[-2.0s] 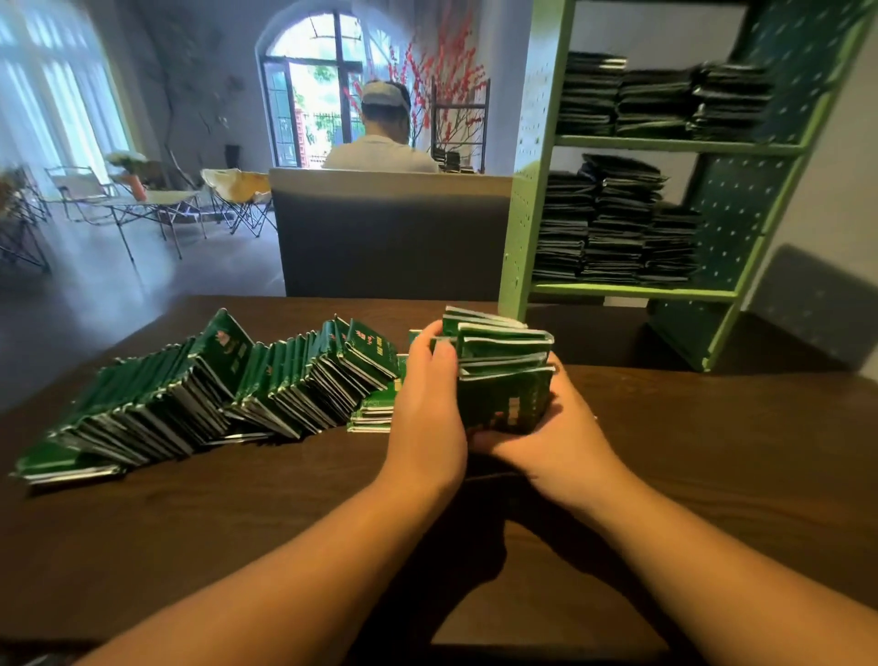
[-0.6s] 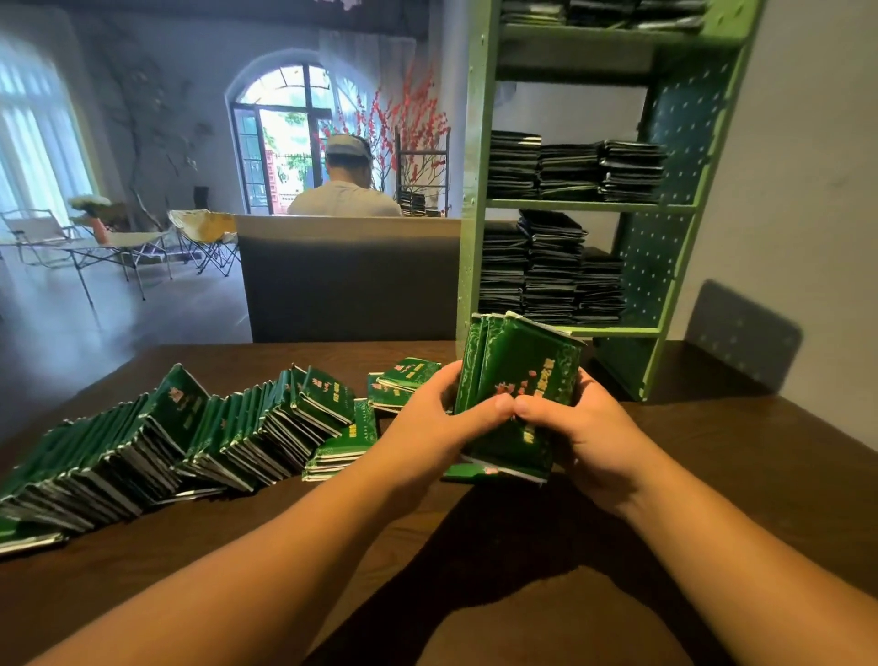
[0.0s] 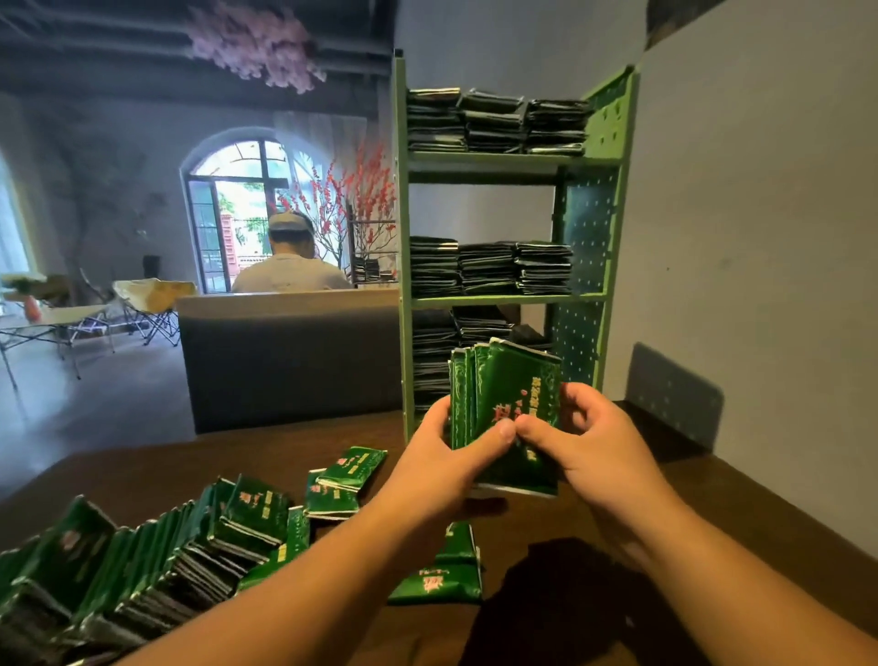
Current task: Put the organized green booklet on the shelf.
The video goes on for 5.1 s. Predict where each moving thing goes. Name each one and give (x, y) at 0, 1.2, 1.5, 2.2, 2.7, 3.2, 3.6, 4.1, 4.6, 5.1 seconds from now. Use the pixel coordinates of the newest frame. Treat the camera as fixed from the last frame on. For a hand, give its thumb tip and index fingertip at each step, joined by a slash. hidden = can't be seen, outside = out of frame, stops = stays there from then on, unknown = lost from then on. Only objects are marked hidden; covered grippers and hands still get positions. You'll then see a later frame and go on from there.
stack of green booklets: (521, 416) (559, 384) (544, 402) (565, 342) (536, 333) (525, 315) stops
stack of green booklets: (466, 395) (489, 376) (480, 403) (471, 411) (445, 414) (429, 422) (421, 432) (417, 435) (419, 440) (419, 443)
left hand: (513, 427)/(498, 400) (531, 402)/(516, 372) (528, 428)/(516, 410) (497, 421)/(483, 411) (471, 422)/(463, 410) (450, 431)/(445, 417) (442, 440)/(433, 423) (437, 446)/(432, 430) (437, 449)/(433, 436) (439, 452)/(434, 442)
right hand: (512, 422)/(525, 395) (564, 398)/(552, 385) (549, 407)/(534, 404) (585, 355)/(585, 341) (550, 329)/(570, 315) (547, 319)/(576, 321) (551, 325)/(571, 316) (545, 321)/(554, 330) (554, 334)/(564, 326) (540, 319)/(559, 322)

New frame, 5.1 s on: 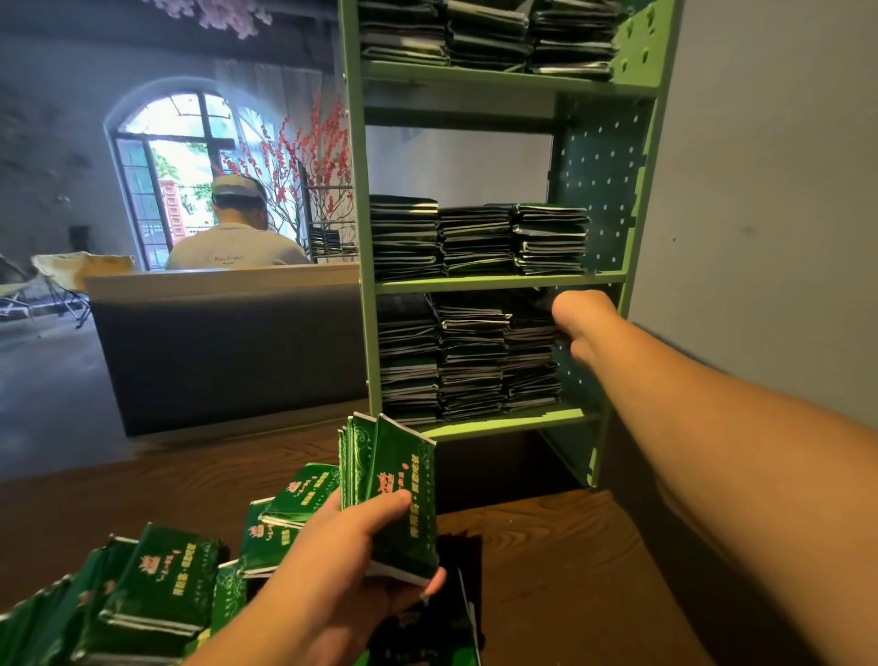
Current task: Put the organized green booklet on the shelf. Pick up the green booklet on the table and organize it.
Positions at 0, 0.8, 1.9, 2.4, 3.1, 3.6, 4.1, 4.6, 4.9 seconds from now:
stack of green booklets: (392, 492) (400, 487) (416, 330) (466, 159) (407, 157) (410, 175) stops
stack of green booklets: (425, 636) (425, 636) (425, 636) (425, 636) (425, 636) (425, 636) (425, 636) (378, 615) (363, 586)
left hand: (421, 508)/(414, 489) (427, 500)/(421, 480) (405, 308)/(494, 342) (351, 359)/(406, 348) (263, 411)/(339, 402) (242, 419)/(322, 413) (245, 462)/(303, 447) (271, 611)/(282, 614) (255, 656)/(268, 641)
right hand: (541, 307)/(561, 309) (542, 314)/(556, 311) (439, 371)/(428, 338) (499, 200)/(490, 144) (411, 171)/(388, 128) (429, 181)/(391, 120) (434, 332)/(388, 270) outside/(358, 583) (373, 599)/(341, 547)

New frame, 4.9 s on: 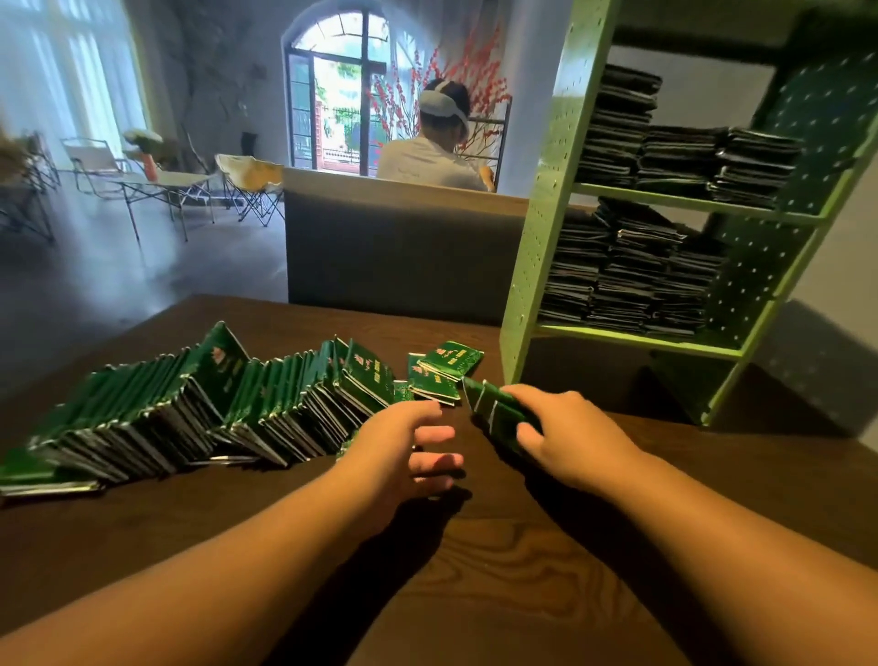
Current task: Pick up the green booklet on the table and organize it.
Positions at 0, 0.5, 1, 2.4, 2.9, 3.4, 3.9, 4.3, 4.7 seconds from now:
stack of green booklets: (499, 417) (377, 380) (322, 355) (502, 394) (505, 389) (492, 394) (494, 393) (498, 384) (492, 398)
left hand: (446, 412)/(447, 414) (404, 370)/(402, 371) (348, 352)/(359, 355) (478, 396)/(492, 384) (437, 377)/(451, 360) (431, 352)/(491, 379) (473, 390)/(477, 374) (466, 380)/(456, 338) (471, 369)/(475, 360)
right hand: (514, 420)/(493, 383) (433, 356)/(420, 331) (406, 377)/(418, 382) (518, 406)/(498, 384) (567, 404)/(525, 376) (528, 413)/(492, 390) (523, 408)/(506, 386) (516, 413)/(508, 398) (499, 426)/(484, 394)

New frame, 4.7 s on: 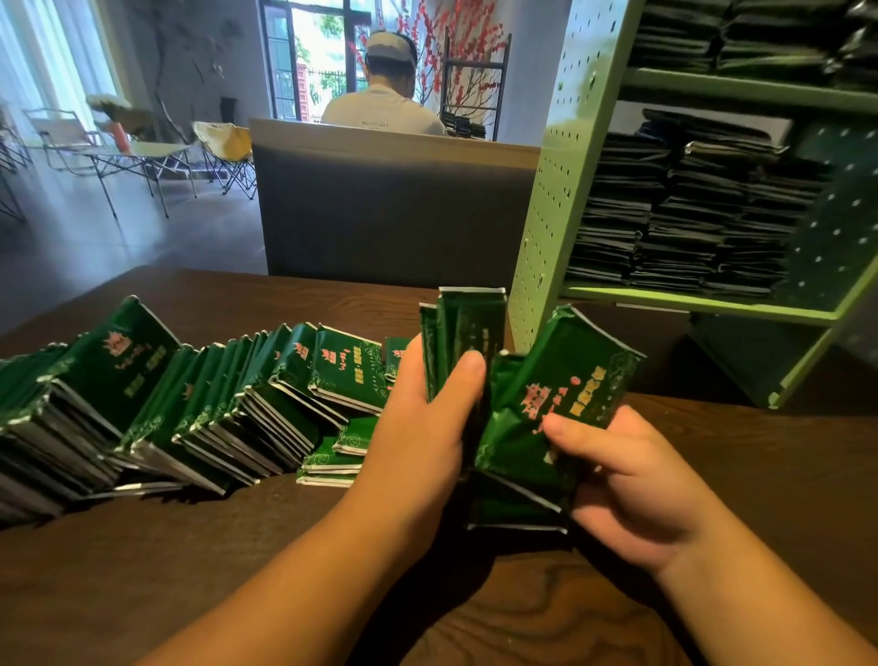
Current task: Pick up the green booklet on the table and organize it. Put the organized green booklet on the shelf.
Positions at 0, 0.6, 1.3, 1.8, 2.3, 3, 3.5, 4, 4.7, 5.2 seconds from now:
stack of green booklets: (528, 409) (544, 390) (541, 391) (514, 407) (521, 424) (514, 343) (873, 140) outside outside outside
left hand: (482, 351)/(486, 337) (525, 372)/(509, 363) (508, 406)/(507, 364) (515, 418)/(522, 382) (513, 472)/(508, 381) (531, 335)/(504, 329) outside/(862, 181) outside/(862, 57) (668, 57)/(687, 133) (640, 79)/(657, 136)
right hand: (530, 441)/(502, 386) (569, 389)/(542, 354) (555, 391)/(586, 357) (518, 415)/(533, 344) (515, 469)/(527, 365) (568, 443)/(557, 358) outside outside outside outside

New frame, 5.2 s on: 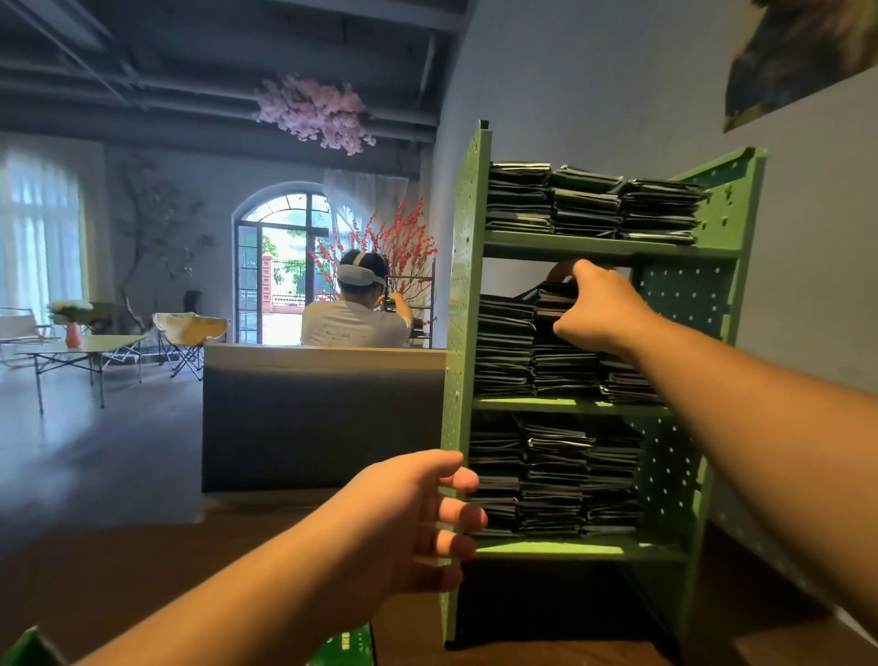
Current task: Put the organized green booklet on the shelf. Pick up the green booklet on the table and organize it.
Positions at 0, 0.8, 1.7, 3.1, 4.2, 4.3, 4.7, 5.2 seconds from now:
left hand: (461, 461)/(481, 494) (440, 468)/(455, 483) outside/(22, 647) (201, 665)/(268, 656) outside outside outside outside
right hand: (566, 321)/(560, 272) (563, 329)/(548, 282) outside outside outside outside outside outside

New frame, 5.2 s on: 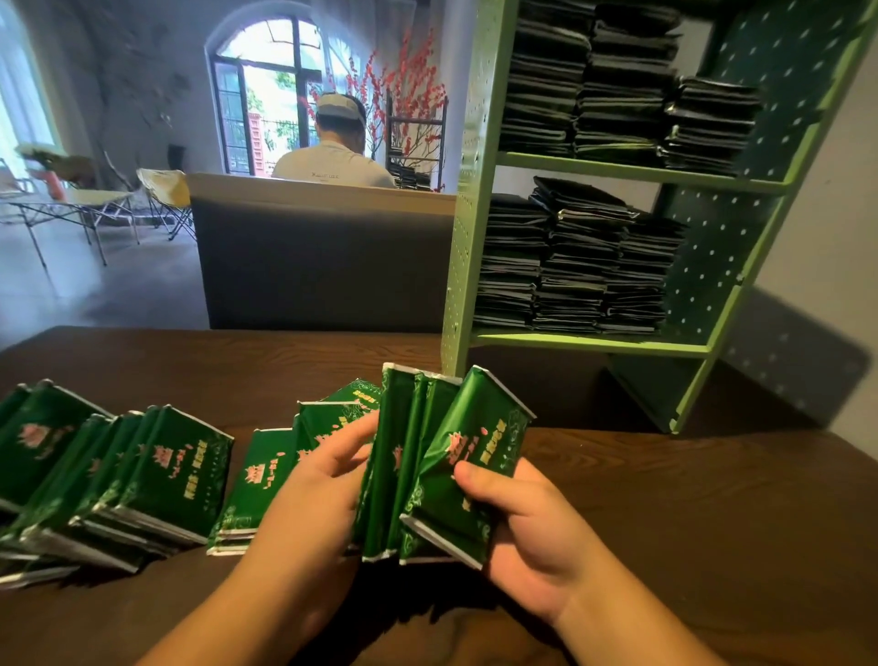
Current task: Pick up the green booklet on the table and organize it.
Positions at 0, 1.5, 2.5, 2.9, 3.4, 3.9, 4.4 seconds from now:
stack of green booklets: (442, 467) (450, 441) (433, 470) (391, 468) (455, 453) (444, 467) (466, 400)
left hand: (414, 459)/(423, 410) (394, 429)/(372, 362) (405, 469)/(402, 430) (425, 474)/(403, 411) (439, 492)/(405, 390) (444, 500)/(433, 444) (470, 393)/(470, 377)
right hand: (436, 491)/(422, 447) (453, 474)/(442, 450) (462, 478)/(458, 448) (428, 477)/(420, 445) (460, 498)/(458, 410) (454, 505)/(442, 428) (478, 426)/(493, 355)

